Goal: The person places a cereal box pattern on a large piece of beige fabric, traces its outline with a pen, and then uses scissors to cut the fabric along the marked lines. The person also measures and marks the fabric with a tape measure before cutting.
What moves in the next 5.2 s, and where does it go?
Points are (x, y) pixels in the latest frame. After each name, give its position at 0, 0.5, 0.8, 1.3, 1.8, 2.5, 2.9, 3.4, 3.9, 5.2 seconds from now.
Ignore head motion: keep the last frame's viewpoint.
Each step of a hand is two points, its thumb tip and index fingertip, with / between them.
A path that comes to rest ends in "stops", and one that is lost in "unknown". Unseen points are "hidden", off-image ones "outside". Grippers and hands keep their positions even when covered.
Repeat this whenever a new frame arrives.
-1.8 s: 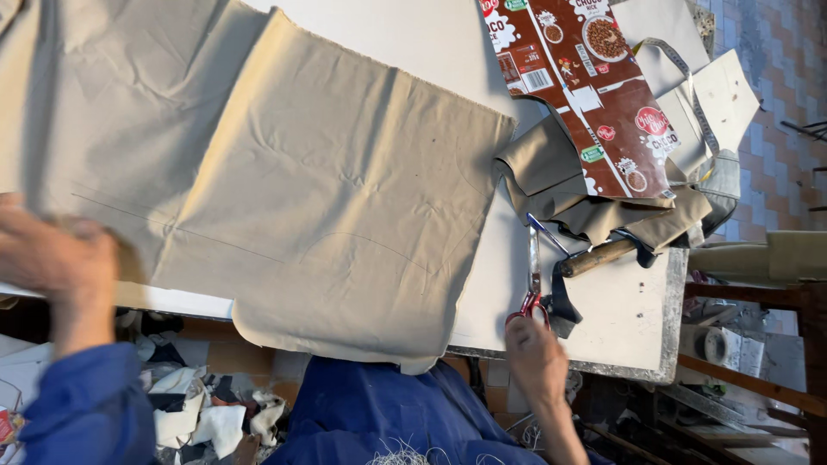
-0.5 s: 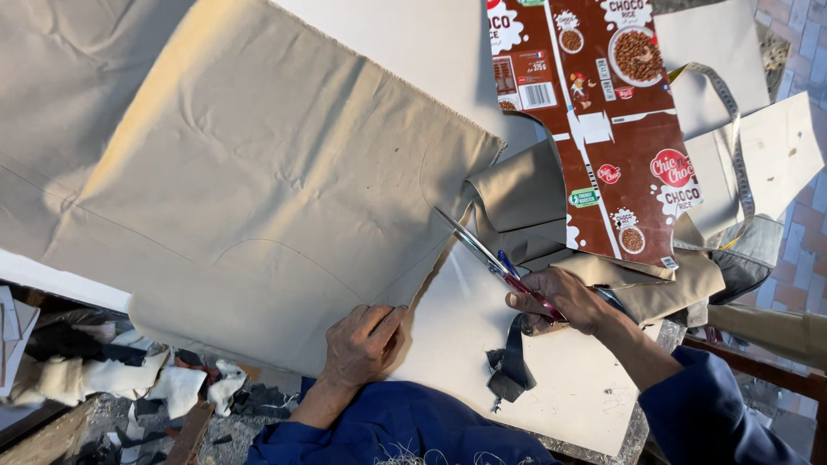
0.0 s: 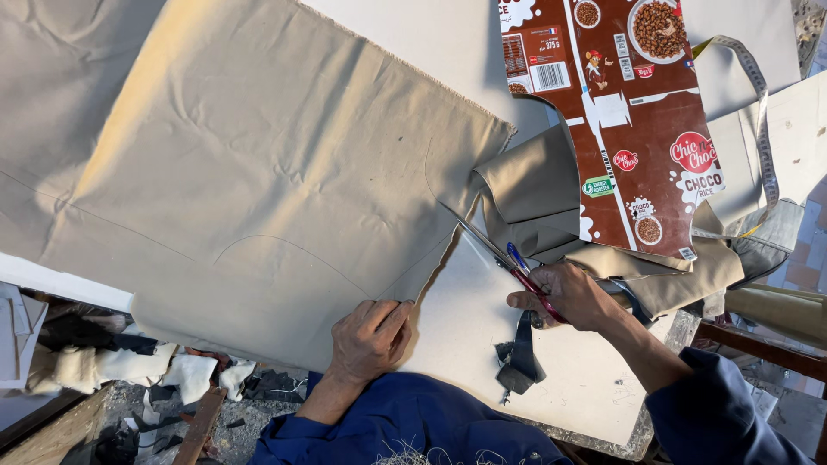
red-handled scissors: (504, 261) (493, 255) (484, 257) (475, 252) (450, 250) (433, 224) (434, 208) (438, 185) (444, 132) (528, 131)
large beige fabric: (226, 178) (227, 173) (218, 167) (213, 154) (206, 141) (204, 138) (203, 139) (197, 137) (181, 107) (213, 151)
left hand: (404, 318)/(410, 303) (405, 317)/(410, 303) (402, 312)/(408, 301) (402, 307)/(406, 296) (377, 301)/(377, 288) (362, 298)/(367, 284) (363, 298)/(365, 283) (362, 297)/(365, 281) (342, 254)/(351, 239) (418, 305)/(436, 266)
right hand: (510, 301)/(540, 311) (495, 289)/(524, 302) (480, 289)/(510, 306) (464, 277)/(490, 298) (435, 270)/(450, 300) (410, 240)/(416, 276) (411, 220)/(412, 255) (413, 191)/(411, 225) (417, 132)/(402, 131) (540, 157)/(574, 173)

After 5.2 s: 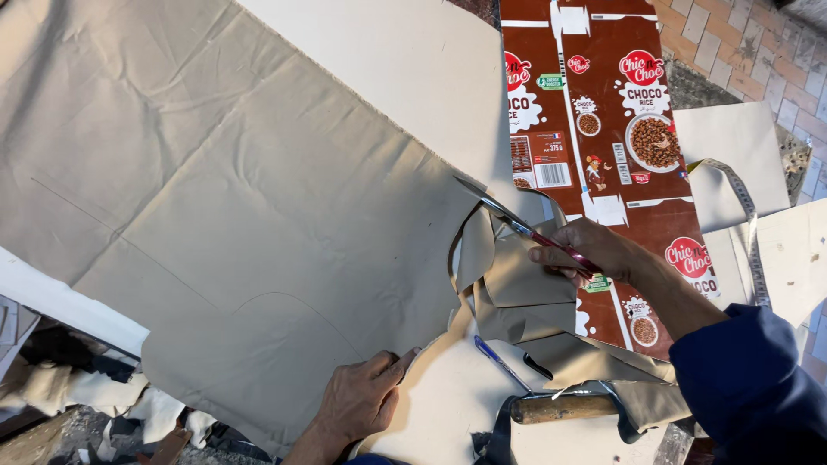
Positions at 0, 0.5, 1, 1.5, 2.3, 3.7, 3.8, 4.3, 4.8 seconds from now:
red-handled scissors: (522, 227) (515, 221) (512, 218) (493, 205) (463, 184) (409, 143) (401, 135) (379, 120) (363, 108)
large beige fabric: (220, 207) (217, 205) (213, 200) (214, 196) (209, 185) (190, 173) (188, 171) stops
left hand: (391, 386)/(415, 347) (394, 388)/(416, 351) (398, 390)/(406, 352) (289, 270)/(269, 227) stops
right hand: (530, 255)/(563, 274) (522, 246)/(552, 262) (518, 251)/(552, 257) (497, 241)/(535, 246) (457, 213)/(486, 228) (409, 173)/(444, 185) (400, 165)/(435, 178) (379, 149)/(419, 163) (362, 136)/(401, 150)

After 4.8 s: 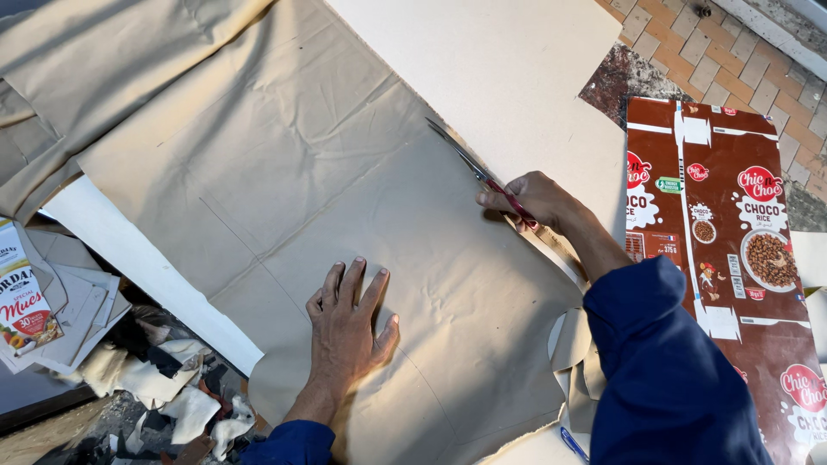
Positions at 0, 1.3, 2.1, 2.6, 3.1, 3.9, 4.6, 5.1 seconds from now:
red-handled scissors: (483, 178) (462, 150) (429, 118) (414, 104) (401, 92) (390, 77) (511, 235) outside
large beige fabric: (323, 207) (310, 187) (305, 188) (293, 184) (287, 179) (279, 172) (316, 220) (387, 272)
left hand: (392, 319)/(383, 276) (404, 334)/(387, 279) (414, 346)/(400, 296) (405, 325)/(398, 283) (399, 309)/(392, 274) (390, 290)/(385, 265) (401, 329)/(394, 280) outside/(450, 458)
right hand: (479, 203)/(510, 220) (458, 179)/(492, 191) (427, 147)/(459, 161) (411, 131)/(436, 149) (397, 118)/(430, 133) (385, 102)/(414, 118) (507, 274)/(516, 278) outside

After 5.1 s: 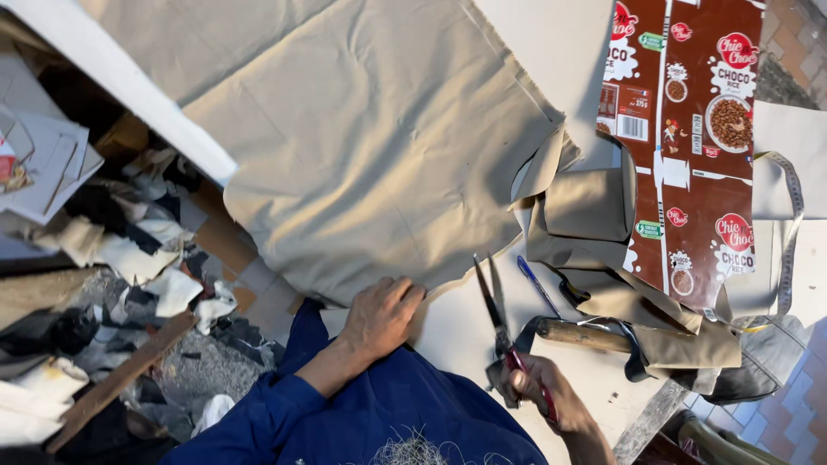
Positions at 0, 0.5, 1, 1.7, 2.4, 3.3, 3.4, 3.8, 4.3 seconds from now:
red-handled scissors: (504, 341) (482, 353) (469, 345) (461, 333) (457, 328) (455, 327) (455, 328) (448, 305) (442, 292)
large beige fabric: (368, 110) (386, 163) (384, 165) (384, 164) (385, 168) (385, 169) (386, 169) (386, 168) (380, 164)
left hand: (412, 308)/(418, 288) (419, 317)/(433, 303) (418, 316)/(432, 303) (420, 317)/(433, 305) (421, 316)/(433, 306) stops
right hand: (519, 373)/(509, 384) (484, 378)/(499, 392) (461, 370)/(487, 389) (455, 356)/(479, 379) (457, 356)/(478, 379) (450, 353)/(471, 376) (450, 355)/(471, 376) (445, 332)/(465, 356) (438, 317)/(461, 341)

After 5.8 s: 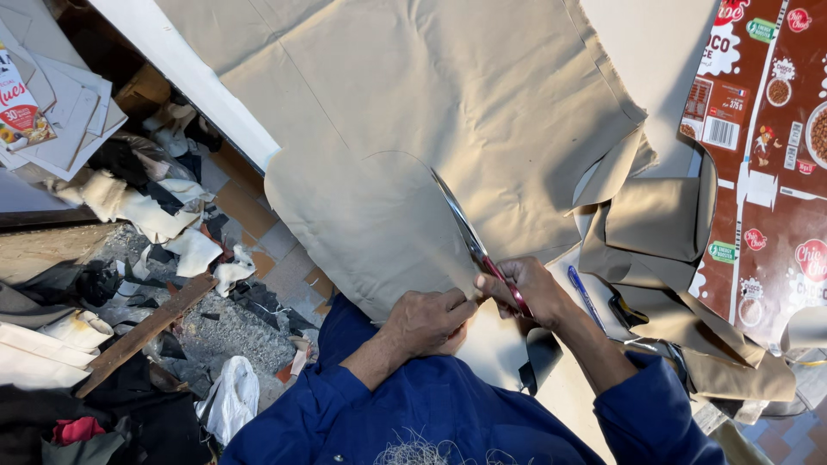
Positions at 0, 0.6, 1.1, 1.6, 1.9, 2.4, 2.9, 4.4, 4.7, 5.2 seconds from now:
red-handled scissors: (478, 251) (463, 216) (458, 194) (475, 170) (474, 157) (455, 145) (456, 165) (393, 195) (381, 173) (359, 141)
large beige fabric: (426, 123) (423, 118) (417, 110) (425, 115) (429, 114) (439, 116) (390, 59) (385, 51) (384, 51) (373, 33)
left hand: (461, 319)/(470, 306) (465, 328)/(464, 319) (471, 318)/(459, 325) (474, 316)/(451, 329) (477, 318)/(462, 323) (475, 325)/(474, 323) (456, 317)/(459, 311) (341, 211)/(340, 201) stops
right hand: (472, 277)/(488, 298) (467, 245)/(493, 260) (469, 228)/(504, 232) (497, 207)/(542, 182) (499, 190)/(538, 164) (490, 173)/(512, 144) (479, 202)/(512, 176) (389, 223)/(411, 245) (382, 204)/(406, 230) (357, 167)/(379, 196)

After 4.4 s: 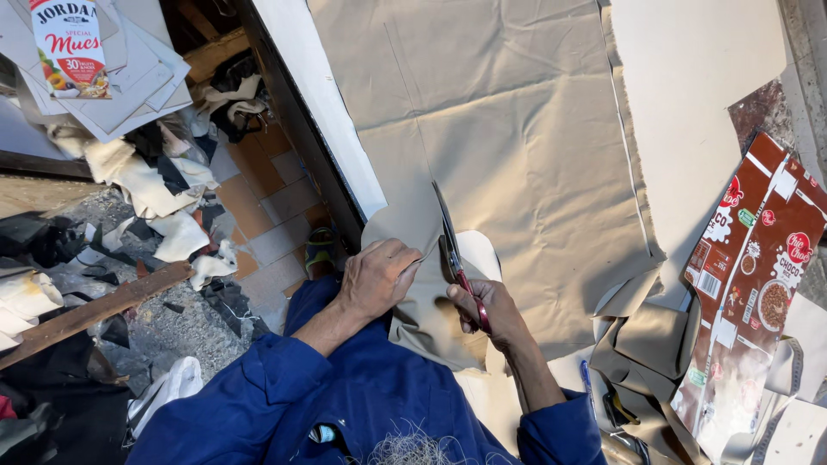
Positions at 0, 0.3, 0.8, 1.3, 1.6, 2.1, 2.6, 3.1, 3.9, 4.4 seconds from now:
red-handled scissors: (456, 262) (452, 241) (446, 212) (440, 179) (438, 172) (436, 169) (430, 141) (420, 110) (404, 66) (402, 60)
large beige fabric: (498, 155) (496, 153) (494, 139) (486, 114) (476, 93) (474, 93) (474, 83) (474, 68) (473, 62) (499, 53)
left hand: (415, 267)/(417, 258) (415, 269)/(417, 258) (417, 268)/(420, 256) (417, 272)/(420, 262) (418, 272)/(420, 264) (416, 275)/(416, 267) (418, 283)/(420, 269) (417, 285)/(423, 270) (417, 286)/(422, 275) (418, 278)/(419, 268)
right hand: (450, 286)/(459, 308) (449, 268)/(460, 295) (441, 234)/(449, 261) (433, 200)/(444, 230) (429, 193)/(446, 221) (430, 191)/(446, 220) (417, 163)/(438, 192) (410, 130)/(432, 161) (388, 81)/(413, 120) (379, 88)/(408, 116)

